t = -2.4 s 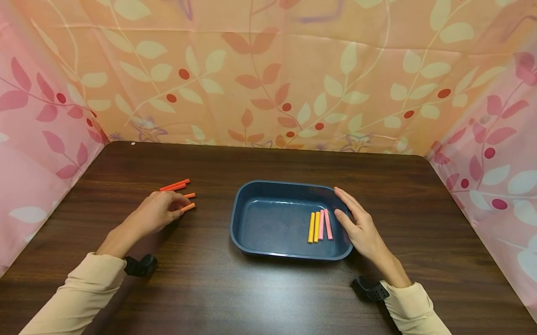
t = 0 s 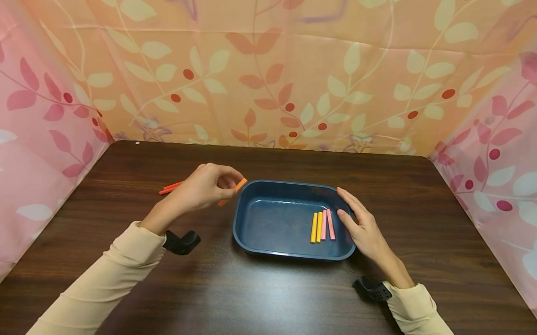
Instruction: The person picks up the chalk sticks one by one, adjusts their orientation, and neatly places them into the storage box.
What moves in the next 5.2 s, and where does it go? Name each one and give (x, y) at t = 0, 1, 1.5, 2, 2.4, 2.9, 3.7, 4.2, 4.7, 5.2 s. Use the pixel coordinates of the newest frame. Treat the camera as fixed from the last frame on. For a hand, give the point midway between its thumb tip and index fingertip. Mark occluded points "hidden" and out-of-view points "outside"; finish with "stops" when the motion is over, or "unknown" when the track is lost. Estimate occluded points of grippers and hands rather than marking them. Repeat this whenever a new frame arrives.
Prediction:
orange chalk stick: (232, 193) (260, 195) (275, 200) (285, 203) (292, 206) (302, 216) (305, 225) (309, 225) stops
left hand: (237, 189) (265, 191) (280, 192) (288, 196) (297, 199) (307, 210) (308, 218) (309, 217) stops

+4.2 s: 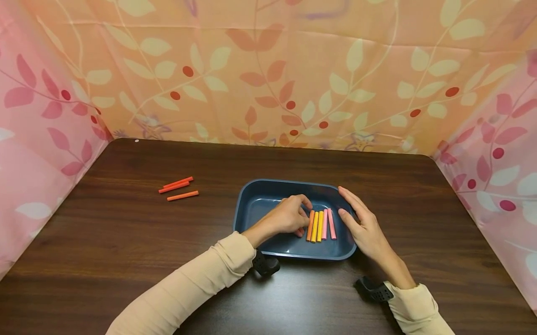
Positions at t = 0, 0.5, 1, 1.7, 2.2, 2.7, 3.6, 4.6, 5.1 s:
left hand: (310, 217) (313, 219) (314, 217) (296, 200) (281, 193) (261, 187) (226, 186) (202, 191) (195, 194)

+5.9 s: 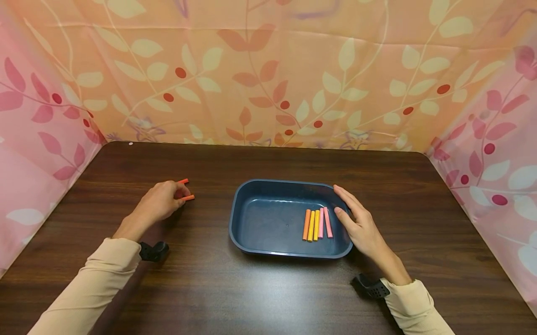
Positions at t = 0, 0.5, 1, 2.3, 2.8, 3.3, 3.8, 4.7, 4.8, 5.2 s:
orange chalk stick: (180, 200) (186, 199) (194, 197) (230, 194) (250, 193) (268, 193) (281, 200) (296, 211) (297, 214) (299, 221)
left hand: (185, 201) (191, 198) (198, 194) (235, 187) (257, 186) (274, 186) (287, 192) (300, 203) (301, 206) (303, 213)

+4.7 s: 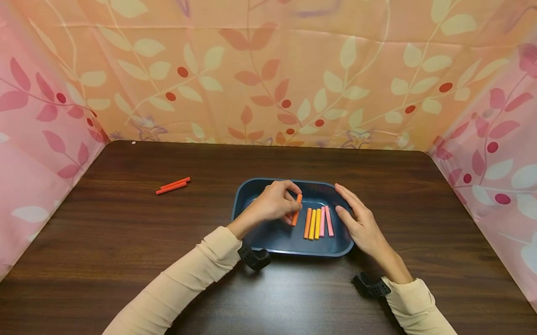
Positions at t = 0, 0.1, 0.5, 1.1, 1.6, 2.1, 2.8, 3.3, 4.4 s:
orange chalk stick: (297, 209) (298, 212) (300, 220) (302, 223) stops
left hand: (301, 202) (302, 204) (304, 212) (304, 213) (304, 213) (304, 210) (297, 201) (284, 196) (236, 182)

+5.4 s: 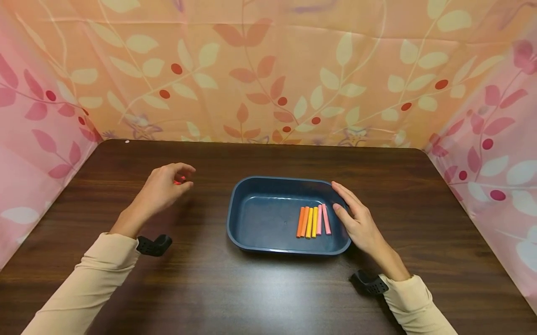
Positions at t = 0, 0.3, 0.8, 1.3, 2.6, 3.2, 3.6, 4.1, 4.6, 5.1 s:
red chalk stick: (167, 188) (167, 188) (167, 188) (168, 189) (182, 188) (197, 187) (205, 187) (219, 191) (236, 194) (256, 199)
left hand: (191, 178) (181, 180) (173, 183) (169, 187) (188, 186) (202, 185) (209, 185) (225, 185) (242, 187) (262, 190)

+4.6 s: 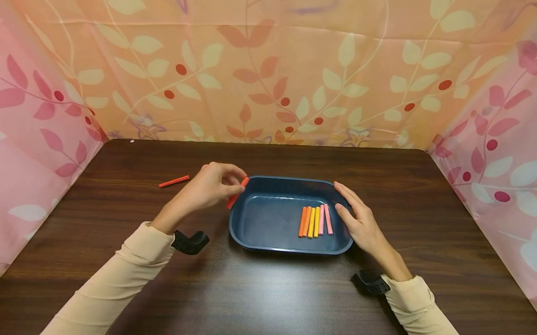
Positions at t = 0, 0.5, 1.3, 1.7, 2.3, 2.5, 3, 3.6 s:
red chalk stick: (238, 193) (259, 197) (281, 206) (291, 212) (294, 215) (295, 216) (298, 220) (298, 220)
left hand: (244, 186) (264, 189) (285, 197) (296, 203) (299, 205) stops

